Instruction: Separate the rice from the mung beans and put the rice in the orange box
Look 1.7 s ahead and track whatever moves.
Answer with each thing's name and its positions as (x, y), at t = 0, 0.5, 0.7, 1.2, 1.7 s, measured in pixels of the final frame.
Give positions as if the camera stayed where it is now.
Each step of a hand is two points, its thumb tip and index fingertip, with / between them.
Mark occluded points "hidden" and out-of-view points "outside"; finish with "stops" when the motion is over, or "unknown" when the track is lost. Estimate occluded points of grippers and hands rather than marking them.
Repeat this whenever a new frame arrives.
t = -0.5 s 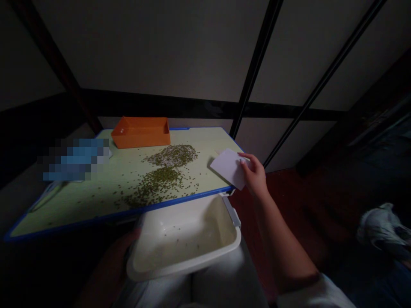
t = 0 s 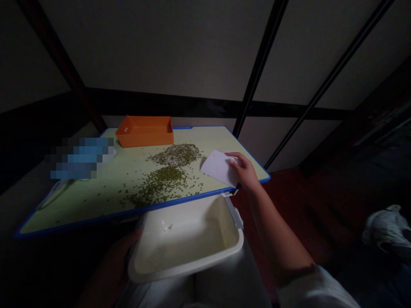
white plastic scraper: (220, 168) (215, 176) (213, 181) (218, 172) (214, 168)
right hand: (229, 161)/(226, 156) (223, 167)/(219, 163) (220, 171)/(217, 167) (228, 164)/(224, 159) (223, 160)/(220, 156)

